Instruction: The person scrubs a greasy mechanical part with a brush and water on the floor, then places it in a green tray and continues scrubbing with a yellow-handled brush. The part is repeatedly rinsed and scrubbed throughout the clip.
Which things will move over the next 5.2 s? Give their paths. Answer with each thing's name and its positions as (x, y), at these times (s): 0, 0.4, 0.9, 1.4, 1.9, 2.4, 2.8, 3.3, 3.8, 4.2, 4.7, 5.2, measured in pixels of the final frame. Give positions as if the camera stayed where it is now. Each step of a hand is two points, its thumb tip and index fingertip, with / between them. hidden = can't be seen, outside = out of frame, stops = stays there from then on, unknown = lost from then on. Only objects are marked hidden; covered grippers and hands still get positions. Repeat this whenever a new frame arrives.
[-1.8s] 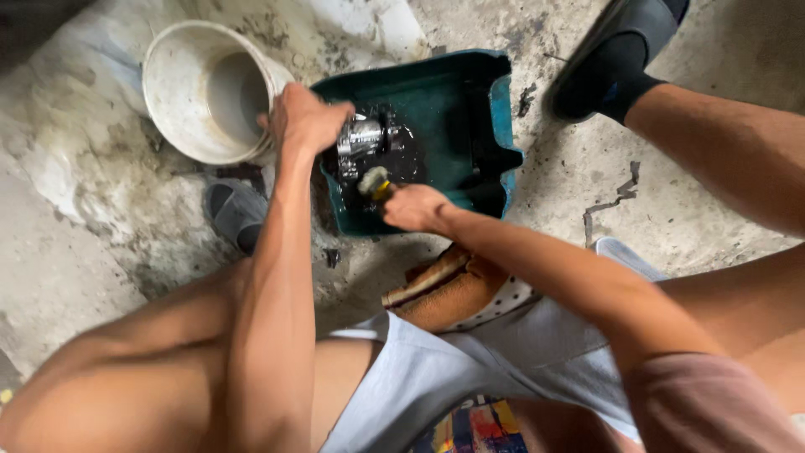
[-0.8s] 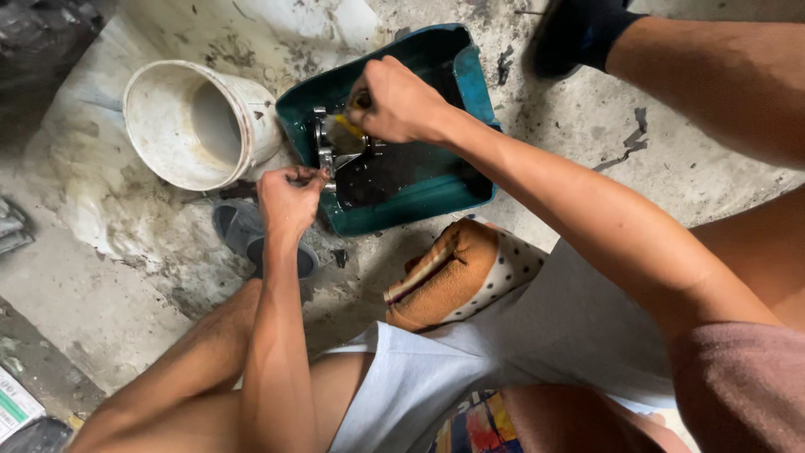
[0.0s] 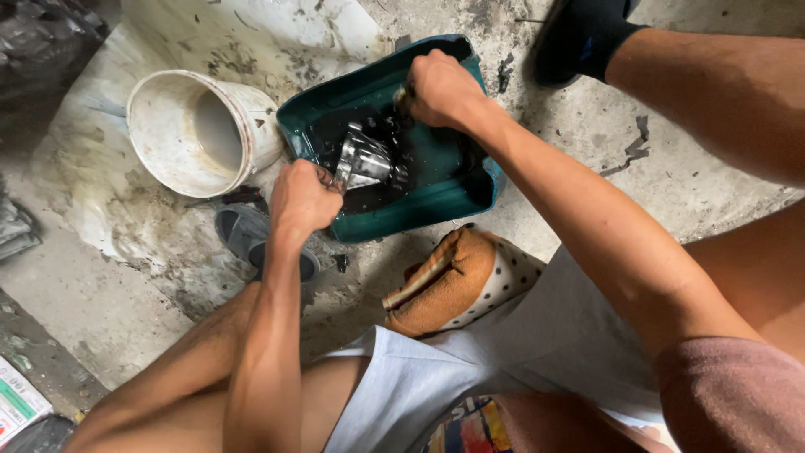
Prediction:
yellow-handled paintbrush: (406, 97) (403, 113) (399, 130) (454, 144) (470, 131) (469, 129) (347, 111) (343, 117) (320, 107) (358, 117) (354, 95) (382, 123)
metal pump housing with round hub: (365, 160) (356, 137) (348, 136) (355, 154) (346, 145) (346, 145) (353, 155) (339, 143) stops
left hand: (337, 183)/(331, 188) (315, 114)/(298, 101) (295, 106)/(275, 95) (319, 115)/(334, 91) (424, 96)/(432, 88) (431, 121)/(439, 120) (352, 152)/(324, 161) (328, 151)/(323, 162) (338, 157)/(337, 157) stops
right hand: (405, 102)/(418, 94) (422, 122)/(428, 114) (402, 141)/(417, 133) (434, 131)/(445, 121) (457, 112)/(474, 105) (463, 113)/(481, 110) (361, 120)/(361, 109) (356, 112)/(363, 109) (339, 112)/(338, 101) (377, 112)/(376, 104) (376, 109)/(379, 104) (400, 123)/(402, 120)

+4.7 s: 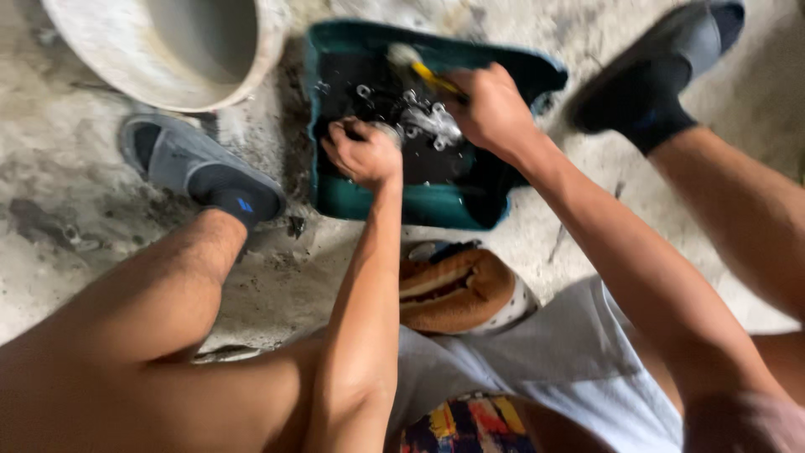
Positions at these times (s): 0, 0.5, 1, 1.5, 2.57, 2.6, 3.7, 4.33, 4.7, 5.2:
yellow-handled paintbrush: (423, 72) (438, 117) (483, 130) (452, 134) (427, 124) (422, 128) (427, 164) (429, 149) (431, 140) (406, 100)
metal pump housing with round hub: (394, 126) (390, 128) (389, 129) (388, 129) (384, 159) (384, 159) (403, 141) stops
left hand: (355, 122)/(346, 117) (356, 123)/(347, 119) (357, 124)/(348, 120) (355, 119)/(335, 116) (399, 152)/(354, 139) (398, 150)/(354, 139) (367, 126)/(356, 130) stops
right hand: (443, 101)/(445, 96) (462, 129)/(461, 124) (487, 139)/(480, 126) (481, 156)/(478, 142) (449, 128)/(442, 123) (449, 135)/(443, 130) (433, 182)/(431, 177) (435, 186)/(433, 174) (445, 168)/(443, 163) (419, 119)/(420, 104)

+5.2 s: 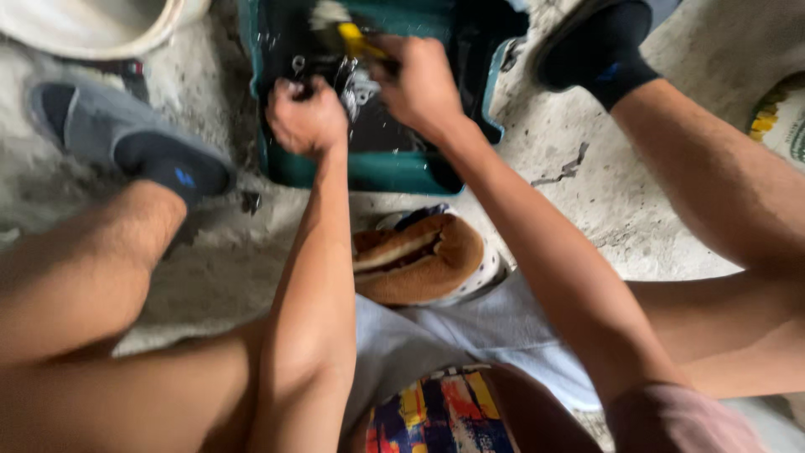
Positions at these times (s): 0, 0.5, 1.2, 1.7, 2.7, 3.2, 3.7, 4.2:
yellow-handled paintbrush: (351, 38) (422, 53) (418, 115) (386, 118) (346, 59) (360, 28) (374, 54) (367, 117)
metal pump housing with round hub: (347, 86) (350, 86) (347, 88) (345, 86) (334, 100) (337, 97) (358, 121) (352, 131)
left hand: (313, 79)/(301, 87) (314, 81)/(302, 88) (313, 79)/(300, 88) (316, 78)/(302, 89) (301, 94)/(273, 109) (356, 120)/(296, 100) (381, 162)/(332, 140) (380, 156)/(331, 143)
right hand: (368, 60)/(368, 43) (442, 73)/(436, 57) (437, 141)/(434, 134) (405, 128)/(404, 122) (357, 81)/(362, 72) (360, 57)/(369, 46) (394, 54)/(393, 51) (385, 122)/(393, 108)

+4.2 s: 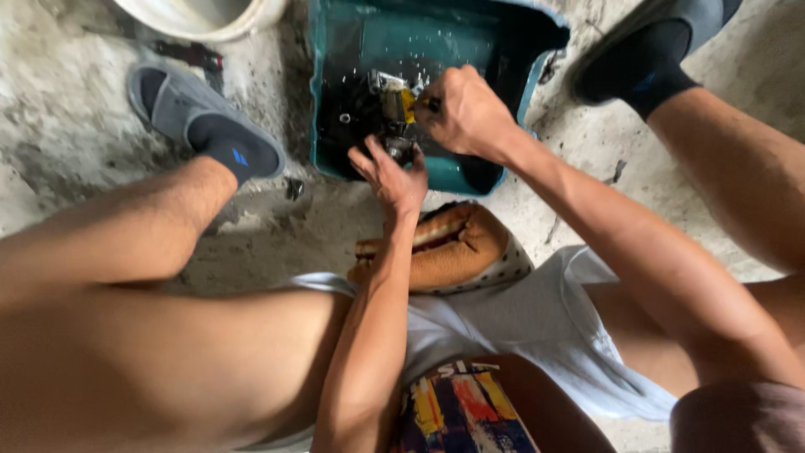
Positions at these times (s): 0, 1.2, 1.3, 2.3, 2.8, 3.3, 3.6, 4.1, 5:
yellow-handled paintbrush: (407, 106) (435, 84) (458, 50) (469, 81) (438, 93) (474, 122) (393, 145) (419, 128) (427, 147)
metal pump housing with round hub: (392, 123) (400, 125) (397, 114) (413, 74) (407, 77) stops
left hand: (416, 149)/(372, 133) (414, 145)/(383, 136) (411, 138)/(383, 130) (386, 118)/(415, 87) (389, 120)/(397, 48) stops
right hand: (423, 110)/(432, 100) (462, 72)/(462, 62) (481, 62)/(487, 48) (462, 116)/(470, 110) (443, 119)/(454, 122) (465, 145)/(464, 150) (406, 166)/(408, 171) (436, 159)/(440, 168) (440, 161)/(441, 166)

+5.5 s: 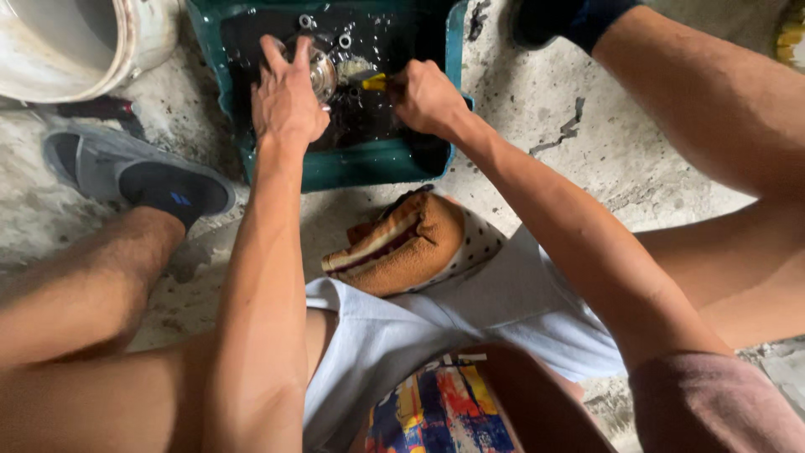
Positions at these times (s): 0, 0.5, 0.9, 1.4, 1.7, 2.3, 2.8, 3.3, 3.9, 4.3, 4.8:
yellow-handled paintbrush: (374, 82) (392, 123) (410, 102) (350, 50) (356, 113) (312, 94) (394, 85) (385, 127) (392, 83) hidden hidden
metal pump housing with round hub: (318, 73) (317, 71) (326, 90) (337, 121) (321, 124) (281, 136) (280, 103) (310, 111) stops
left hand: (319, 116)/(304, 40) (342, 91)/(282, 34) (353, 105)/(301, 80) (383, 152)/(343, 129) (378, 138)/(331, 131) (366, 121)/(332, 114) (344, 84)/(310, 86) (256, 39)/(242, 28) (147, 86)/outside (163, 59)/outside (273, 68)/(336, 15)
right hand: (384, 102)/(385, 95) (417, 124)/(422, 137) (436, 110)/(437, 112) (377, 76)/(367, 56) (374, 128)/(370, 119) (359, 124)/(357, 118) (407, 104)/(418, 113) (398, 131)/(404, 137) (408, 113)/(415, 119) (365, 133)/(350, 64) (309, 56)/outside

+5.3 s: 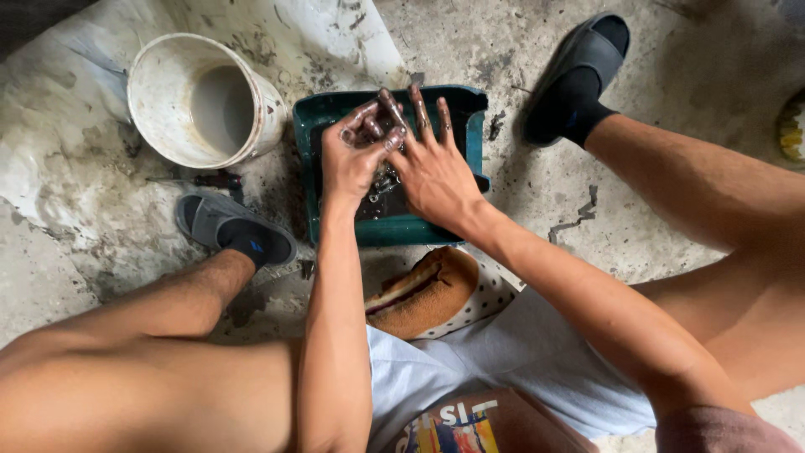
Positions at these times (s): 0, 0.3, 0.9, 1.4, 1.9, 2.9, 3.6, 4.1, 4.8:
yellow-handled paintbrush: hidden hidden hidden (435, 189) (410, 189) (408, 182) (413, 183) (434, 174) (413, 173)
metal pump housing with round hub: (379, 180) (379, 180) (379, 180) (371, 162) (368, 163) (378, 166) stops
left hand: (397, 137)/(387, 107) (394, 130)/(386, 123) (336, 112)/(352, 125) (375, 173)/(344, 139) (372, 180)/(344, 147) (376, 189)/(371, 152) stops
right hand: (410, 177)/(377, 123) (401, 184)/(379, 149) (398, 181)/(372, 148) (435, 208)/(439, 209) (424, 207)/(423, 201) (415, 195)/(419, 192) (419, 194)/(424, 191) (434, 197)/(437, 203) (409, 203)/(425, 195)

